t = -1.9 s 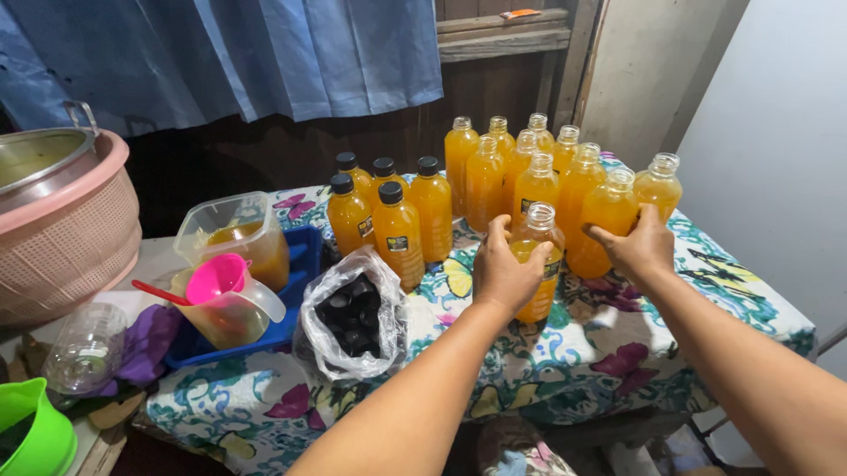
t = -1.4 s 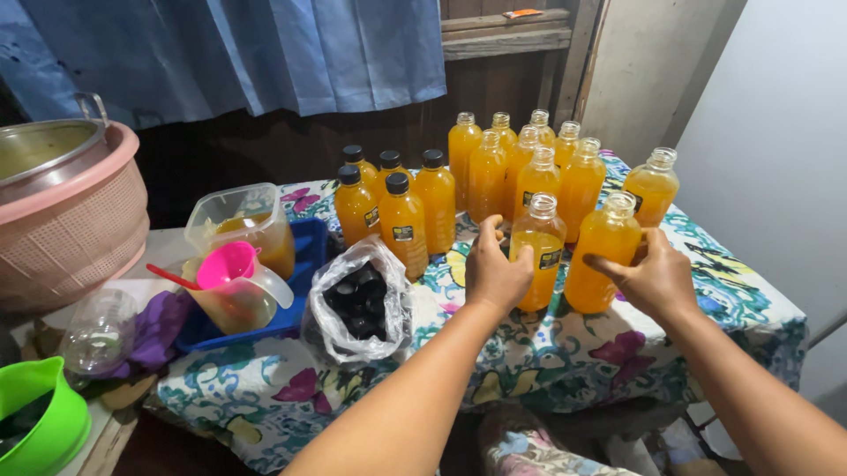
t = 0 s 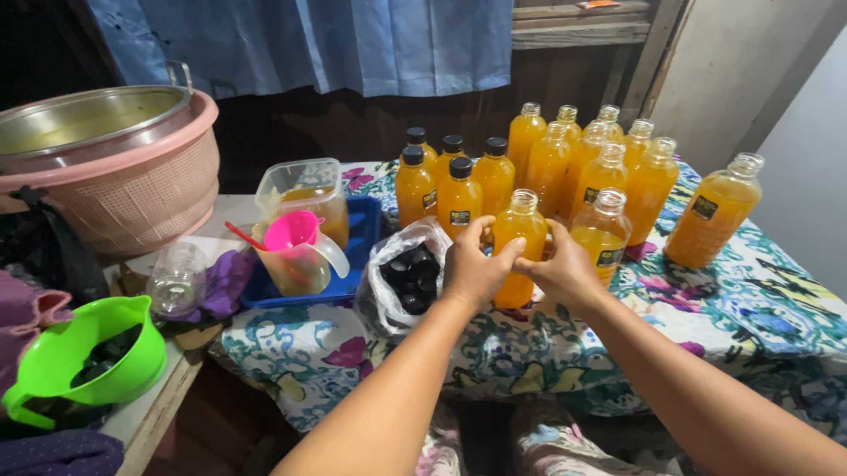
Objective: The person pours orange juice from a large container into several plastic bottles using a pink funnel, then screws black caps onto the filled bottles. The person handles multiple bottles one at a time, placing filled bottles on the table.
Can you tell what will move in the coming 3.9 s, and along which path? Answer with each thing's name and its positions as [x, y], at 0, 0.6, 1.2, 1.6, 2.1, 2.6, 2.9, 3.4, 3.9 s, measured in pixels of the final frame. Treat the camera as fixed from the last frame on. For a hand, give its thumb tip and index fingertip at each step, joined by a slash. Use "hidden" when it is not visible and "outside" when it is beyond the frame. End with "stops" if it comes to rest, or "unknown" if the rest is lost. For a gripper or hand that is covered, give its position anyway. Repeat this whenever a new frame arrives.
empty clear plastic bottle: [177, 279] [177, 279] [177, 279] [177, 279] [179, 255] [121, 206] [289, 173] [390, 230] [318, 288]
left hand: [522, 243]/[496, 222] [327, 214]/[322, 217] [230, 260]/[151, 272] [197, 263]/[135, 286] [201, 246]/[132, 255] [120, 196]/[66, 232] [268, 219]/[241, 226] [369, 222]/[345, 209] [325, 233]/[295, 219]
right hand: [511, 258]/[541, 221] [375, 245]/[378, 214] [253, 283]/[250, 263] [278, 293]/[274, 285] [291, 290]/[286, 285] [292, 242]/[285, 237] [328, 172]/[329, 179] [397, 248]/[400, 209] [359, 263]/[343, 236]

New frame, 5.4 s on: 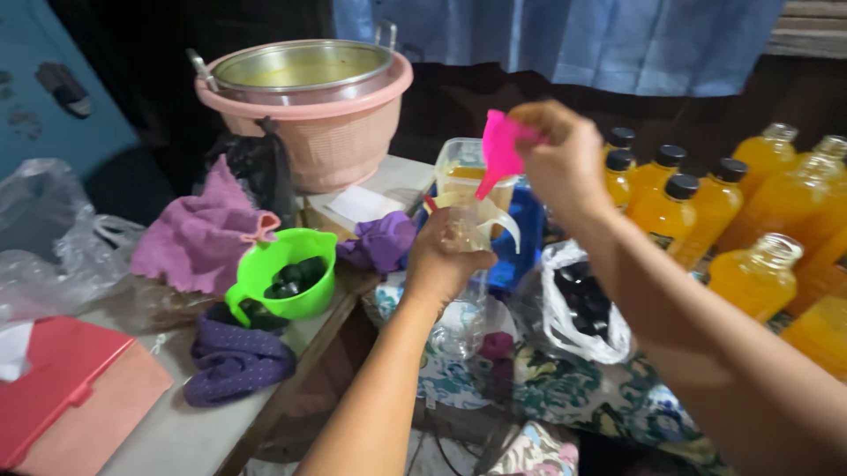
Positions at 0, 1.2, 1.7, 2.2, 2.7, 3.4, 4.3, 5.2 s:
full uncapped orange juice bottle: [748, 284] [748, 284] [757, 308] [792, 304] outside outside [775, 286] [678, 283]
empty clear plastic bottle: [461, 284] [686, 310] [702, 312] [704, 310] [731, 302] [730, 302] hidden [721, 307]
pink plastic funnel: [503, 148] [720, 169] [724, 187] [715, 194] [743, 208] [753, 220] outside [769, 222]
left hand: [493, 256]/[470, 212] [746, 287]/[714, 218] [759, 296]/[724, 228] [756, 299]/[721, 224] [777, 311]/[740, 231] [762, 309]/[724, 240] [776, 341]/[753, 199] [691, 319]/[676, 215]
right hand: [521, 144]/[514, 120] outside [696, 307]/[803, 283] [738, 298]/[818, 262] outside outside [711, 262]/[750, 201] [687, 324]/[746, 283]

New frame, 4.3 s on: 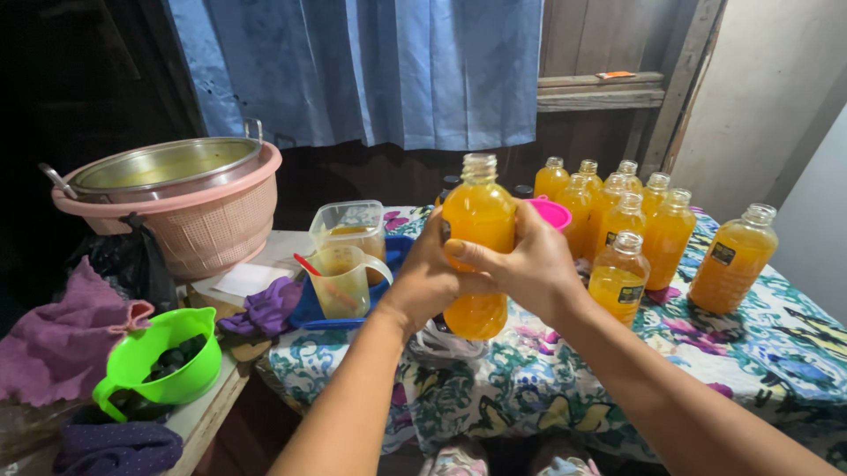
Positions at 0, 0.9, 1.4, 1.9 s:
full uncapped orange juice bottle: [476, 249] [451, 266] [451, 246] [454, 241]
pink plastic funnel: [548, 216] [531, 221] stops
left hand: [502, 285]/[478, 204] [476, 292]/[457, 225] [463, 277]/[451, 205] [456, 274]/[454, 203]
right hand: [454, 245]/[479, 205] [507, 305]/[542, 267] stops

